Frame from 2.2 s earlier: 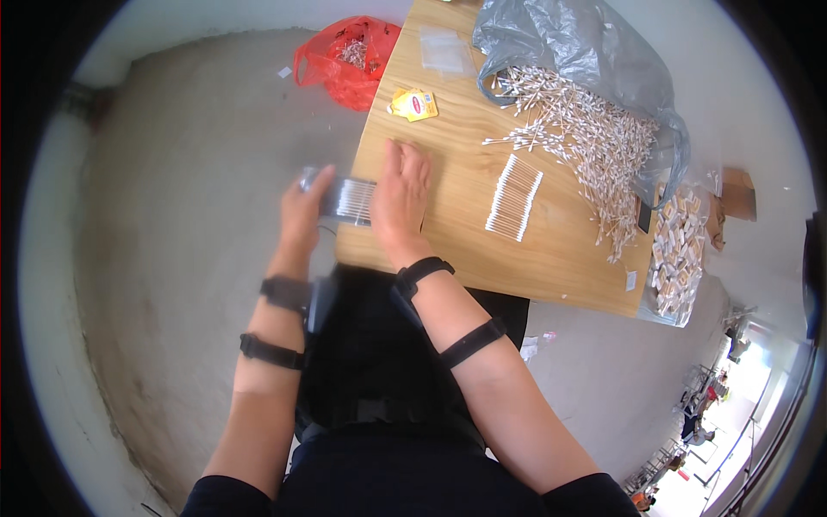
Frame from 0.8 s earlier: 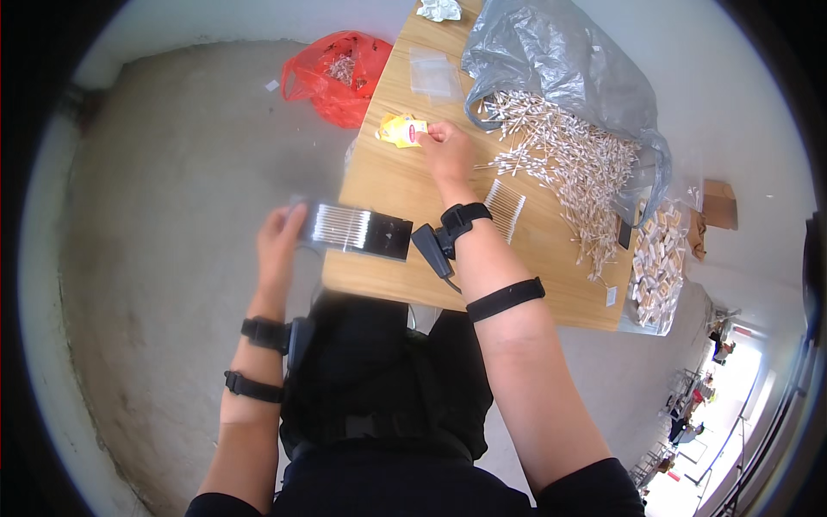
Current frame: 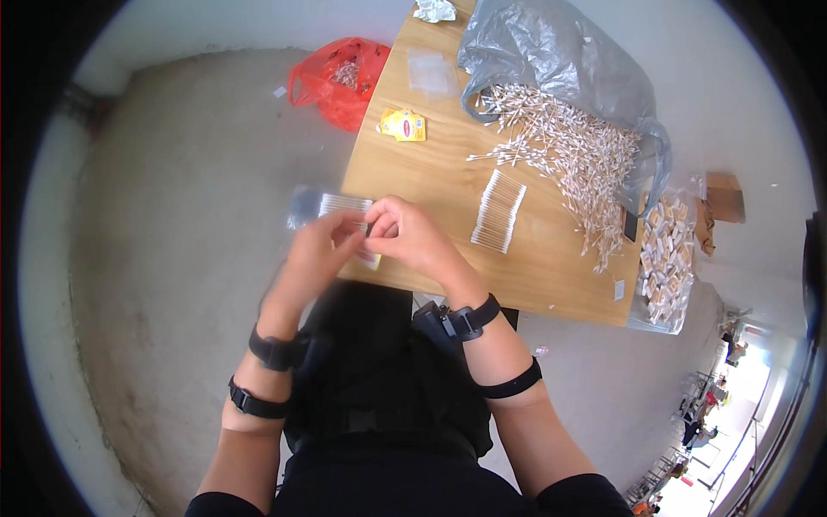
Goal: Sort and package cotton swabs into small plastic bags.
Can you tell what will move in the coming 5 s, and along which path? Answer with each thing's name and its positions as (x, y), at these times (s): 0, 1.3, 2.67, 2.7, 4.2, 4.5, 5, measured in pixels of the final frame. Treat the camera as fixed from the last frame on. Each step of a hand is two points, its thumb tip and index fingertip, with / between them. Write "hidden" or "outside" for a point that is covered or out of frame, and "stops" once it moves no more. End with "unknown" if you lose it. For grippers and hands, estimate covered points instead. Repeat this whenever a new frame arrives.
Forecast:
yellow label card: (368, 256) (366, 222) (340, 213) stops
bunch of cotton swabs: (344, 207) (343, 215) (326, 212) (327, 211) hidden hidden hidden
bunch of cotton swabs: (494, 230) (494, 230) (494, 230) (494, 230) (492, 245) (489, 245) (472, 243)
left hand: (359, 233)/(362, 220) (315, 186)/(321, 196) (316, 188)/(317, 192) (316, 189)/(317, 192) (482, 283)/(487, 227) (478, 290)/(485, 228) (457, 283)/(462, 224)
right hand: (366, 243)/(369, 224) (375, 221)/(379, 208) (363, 192)/(373, 175) (365, 192)/(373, 175) (531, 236)/(524, 221) (531, 227)/(521, 218) (505, 232)/(491, 211)

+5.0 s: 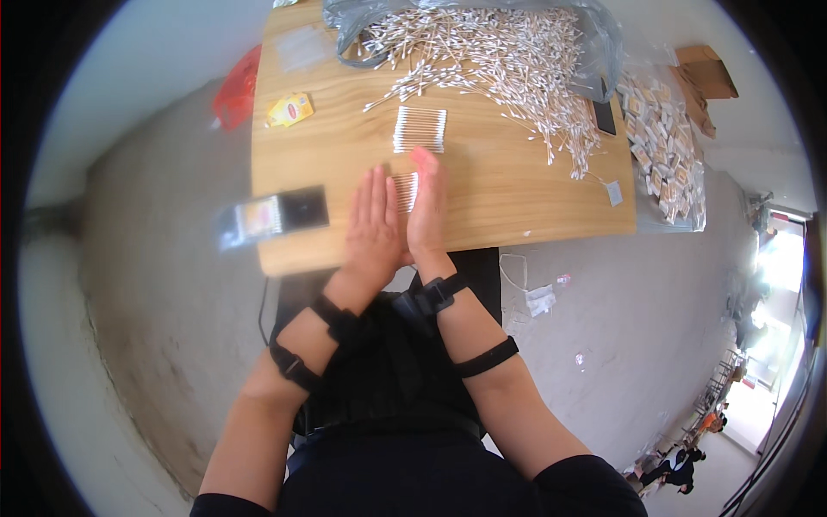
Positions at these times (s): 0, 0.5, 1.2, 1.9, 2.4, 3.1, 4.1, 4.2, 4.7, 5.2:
small clear plastic bag: (248, 222) (248, 222) (248, 222) (273, 214) (271, 216) (263, 219) (248, 221) stops
yellow label card: (261, 217) (261, 217) (261, 217) (281, 211) (278, 214) (261, 217) stops
bunch of cotton swabs: (402, 193) (330, 204) (310, 206) (304, 208) (278, 215) hidden hidden hidden hidden hidden
bunch of cotton swabs: (420, 134) (420, 134) (420, 134) (420, 134) (420, 134) (420, 134) (422, 135) (423, 135) (416, 156) (409, 173)
left hand: (413, 240)/(389, 178) (354, 245)/(316, 186) (359, 247)/(307, 187) (248, 199)/(263, 198) (245, 200)/(254, 200) (242, 200)/(250, 202) (431, 176)/(419, 122) (432, 175)/(418, 122) (426, 195)/(409, 141) (422, 229)/(399, 155)
right hand: (431, 168)/(414, 152) (352, 170)/(340, 158) (327, 170)/(320, 140) (325, 170)/(317, 146) (298, 177)/(288, 153) (278, 187)/(283, 168) (469, 175)/(458, 164) (472, 173)/(459, 163) (488, 165)/(471, 153) unknown

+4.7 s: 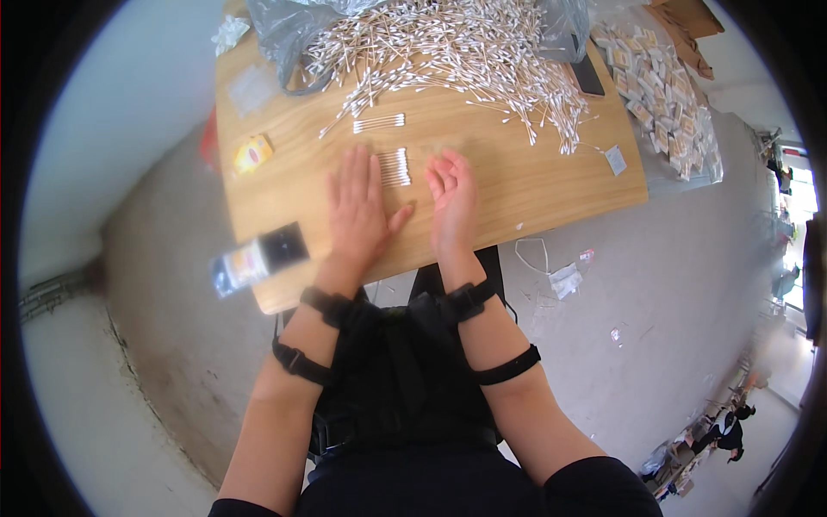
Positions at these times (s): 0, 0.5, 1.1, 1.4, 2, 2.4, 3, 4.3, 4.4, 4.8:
bunch of cotton swabs: (386, 168) (381, 188) (318, 230) (297, 243) (287, 245) (283, 247) (270, 253) hidden hidden hidden
small bunch of cotton swabs: (379, 123) (379, 123) (379, 123) (379, 123) (379, 123) (379, 123) (379, 123) (386, 123) (396, 142) (399, 179)
left hand: (407, 206)/(374, 155) (410, 240)/(368, 172) (364, 264)/(306, 212) (350, 279)/(287, 227) (236, 258)/(212, 256) (234, 246)/(249, 242) (232, 248)/(244, 247) (415, 159)/(390, 116) (420, 181)/(397, 137) (417, 218)/(394, 168)

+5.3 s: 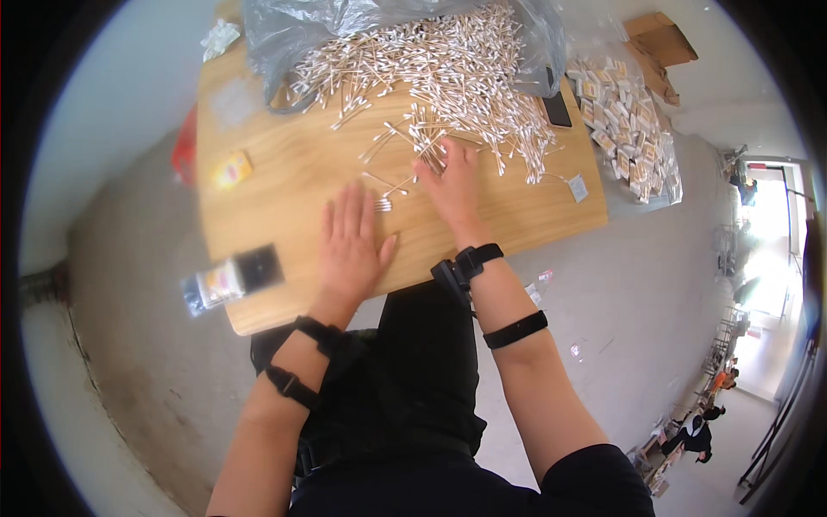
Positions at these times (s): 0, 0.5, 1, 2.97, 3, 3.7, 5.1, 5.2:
bunch of cotton swabs: (424, 145) (382, 158) (367, 171) (381, 214) (380, 213) (378, 217) (382, 211) (385, 203)
left hand: (390, 236)/(366, 191) (391, 247)/(370, 200) (389, 247)/(368, 202) (406, 250)/(383, 195) (405, 250)/(383, 197) (409, 251)/(383, 198) (412, 251)/(376, 181) (411, 243)/(377, 171)
right hand: (426, 163)/(435, 146) (412, 140)/(412, 132) (379, 175)/(380, 164) (385, 175)/(388, 173) (377, 167)/(382, 165) (379, 178)/(378, 177) (420, 169)/(410, 173) (428, 185)/(415, 186)

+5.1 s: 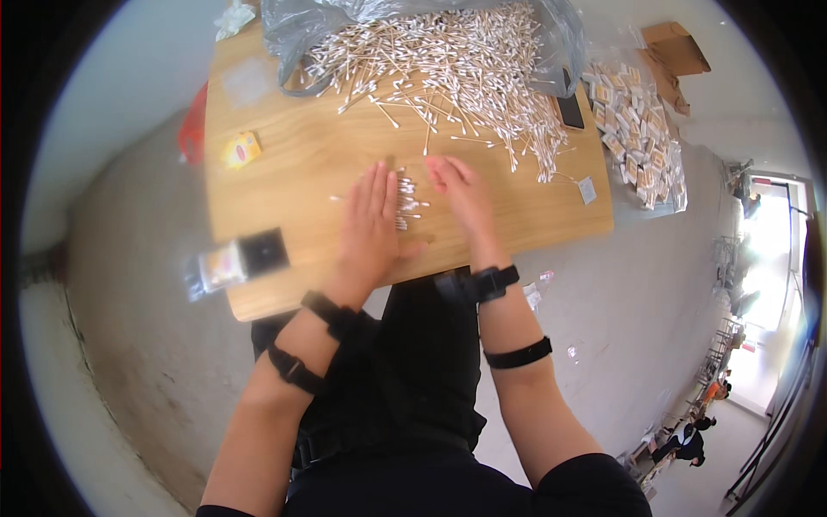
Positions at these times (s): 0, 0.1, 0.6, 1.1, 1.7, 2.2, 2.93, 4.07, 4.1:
bunch of cotton swabs: (394, 200) (398, 192) (385, 221) (394, 204) (391, 217) (376, 214) (379, 212) (373, 214) (372, 214)
left hand: (422, 242)/(390, 169) (421, 234)/(392, 160) (397, 277)/(388, 200) (418, 245)/(397, 170) (401, 265)/(382, 186) (393, 259)/(364, 190) (393, 259)/(353, 184) unknown
right hand: (435, 160)/(424, 164) (443, 177)/(428, 177) (453, 188)/(439, 186) (461, 190)/(442, 186) (430, 196)/(419, 175) (413, 192)/(403, 169) (444, 192)/(430, 169) (452, 177)/(426, 156) (453, 184)/(428, 162)

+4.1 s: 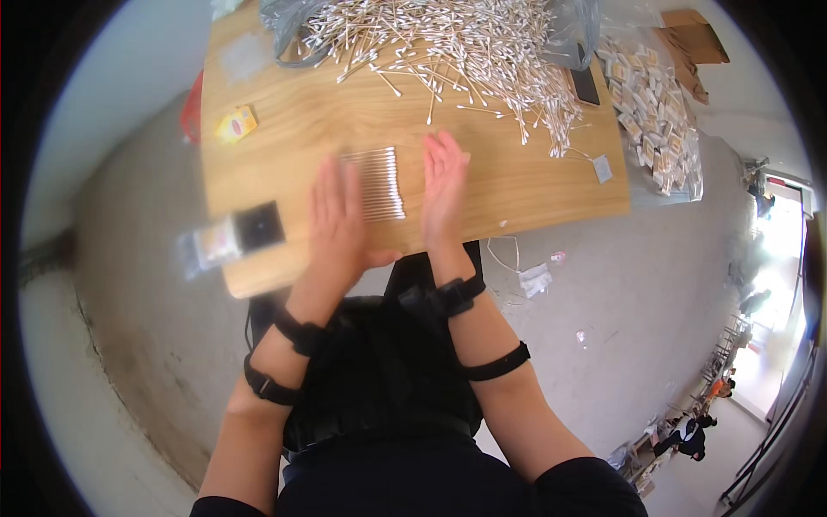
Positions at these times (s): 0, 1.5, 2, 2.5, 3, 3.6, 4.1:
small clear plastic bag: (211, 246) (211, 246) (211, 246) (211, 246) (211, 246) (211, 246) (231, 230)
yellow label card: (218, 242) (218, 242) (218, 242) (218, 242) (218, 242) (218, 242) (236, 228)
bunch of cotton swabs: (375, 185) (377, 180) (377, 190) (375, 195) (306, 210) (277, 217) (267, 223)
left hand: (397, 252)/(354, 168) (405, 239)/(372, 173) (406, 238)/(370, 172) (399, 247)/(361, 178) (339, 248)/(294, 193) (320, 259)/(264, 204) (200, 226)/(198, 227)
right hand: (460, 154)/(435, 131) (402, 176)/(392, 164) (404, 170)/(398, 163) (408, 167)/(392, 149) (314, 185)/(309, 167) (286, 182)/(272, 154) (280, 183)/(271, 159)

